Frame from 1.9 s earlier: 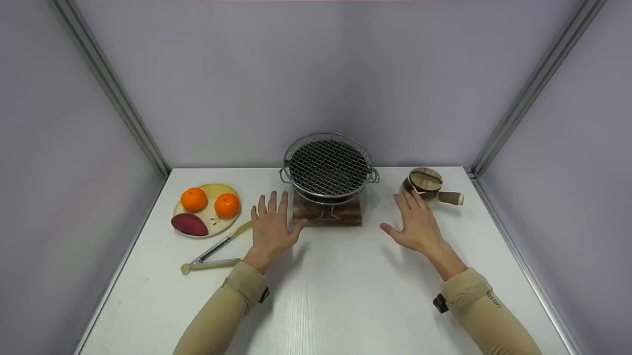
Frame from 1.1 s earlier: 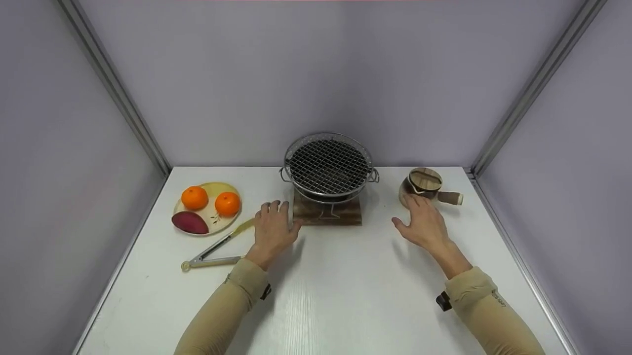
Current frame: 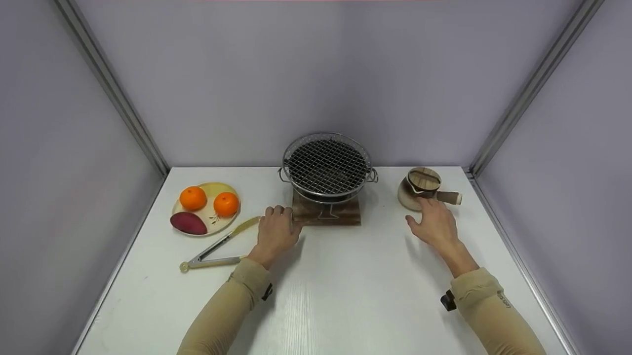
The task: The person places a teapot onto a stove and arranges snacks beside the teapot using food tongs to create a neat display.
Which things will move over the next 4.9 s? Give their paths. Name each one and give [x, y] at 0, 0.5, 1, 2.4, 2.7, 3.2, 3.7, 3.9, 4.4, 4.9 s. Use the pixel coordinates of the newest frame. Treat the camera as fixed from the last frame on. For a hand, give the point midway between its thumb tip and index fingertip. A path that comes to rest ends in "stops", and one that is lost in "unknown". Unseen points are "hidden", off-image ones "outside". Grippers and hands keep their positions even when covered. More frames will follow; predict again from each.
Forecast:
left hand: [294, 220] [295, 220] [300, 220] [308, 221] stops
right hand: [411, 207] [420, 211] [427, 212] [446, 209] [447, 208] [450, 204] [449, 202] [449, 200] [445, 196] [441, 198]

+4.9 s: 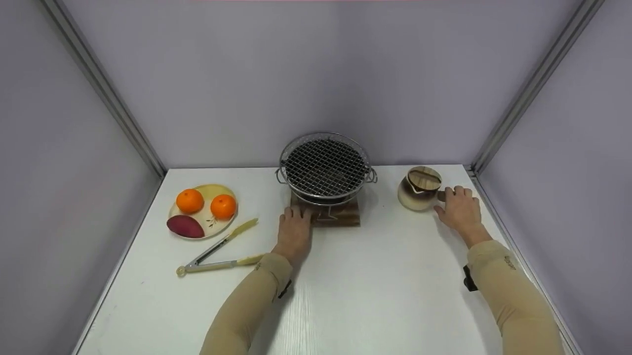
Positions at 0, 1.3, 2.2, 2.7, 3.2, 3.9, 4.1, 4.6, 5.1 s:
brown ceramic teapot with wooden lid and handle: [420, 188] [420, 188] [420, 189] [420, 189] [420, 185] [417, 172] [417, 168] [415, 156] [410, 148]
right hand: [441, 198] [441, 197] [445, 199] [445, 198] [444, 194] [441, 182] [442, 178] [441, 165] [439, 156]

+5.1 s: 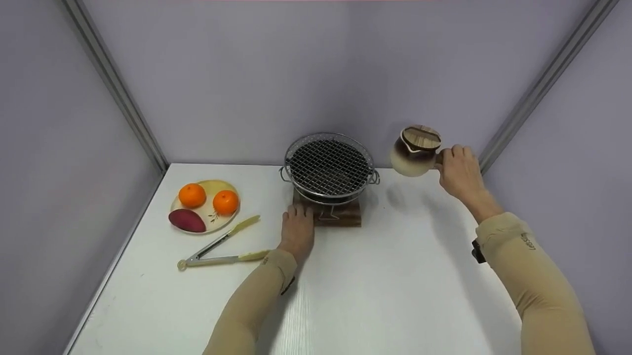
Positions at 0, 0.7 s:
brown ceramic teapot with wooden lid and handle: [415, 151] [398, 141]
right hand: [442, 161] [424, 150]

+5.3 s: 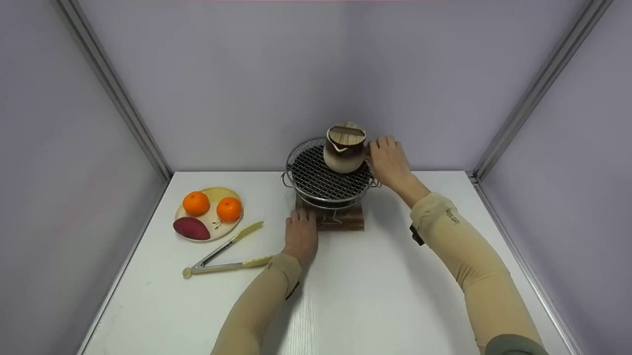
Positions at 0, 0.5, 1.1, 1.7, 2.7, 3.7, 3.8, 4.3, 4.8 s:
left hand: [309, 222] [309, 222] [309, 223] [309, 223] [307, 224] [298, 225] [295, 225] [283, 225] [270, 228]
right hand: [369, 152] [369, 150] [375, 147] [381, 160] [378, 194] [366, 211] [364, 212] [366, 215] [361, 219]

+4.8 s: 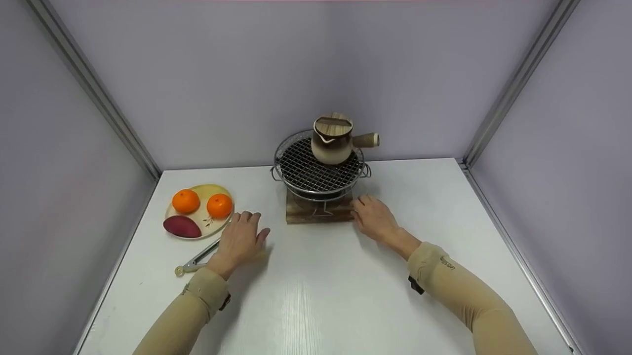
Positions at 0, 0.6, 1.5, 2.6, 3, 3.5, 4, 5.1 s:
metal tongs with yellow tips: [204, 256] [204, 256] [204, 256] [228, 242] [228, 240] [228, 242] [227, 240] [212, 227]
left hand: [261, 223] [255, 231] [238, 248] [231, 252] [229, 250] [228, 250] [227, 246] [212, 236]
right hand: [351, 209] [352, 211] [343, 212] [335, 213] stops

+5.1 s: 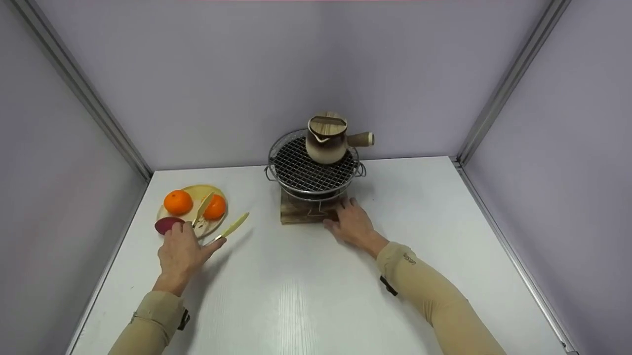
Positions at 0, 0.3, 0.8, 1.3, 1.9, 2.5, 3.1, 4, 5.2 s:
metal tongs with yellow tips: [204, 233] [198, 231] [197, 231] [199, 228] [203, 226] [202, 225] [202, 222] [222, 203] [230, 183]
orange mandarin: [213, 207] [213, 207] [213, 207] [213, 207] [212, 207] [210, 206] [214, 199] [238, 180] [250, 163]
left hand: [205, 238] [202, 238] [200, 235] [201, 235] [201, 233] [199, 233] [202, 228] [221, 209] [230, 190]

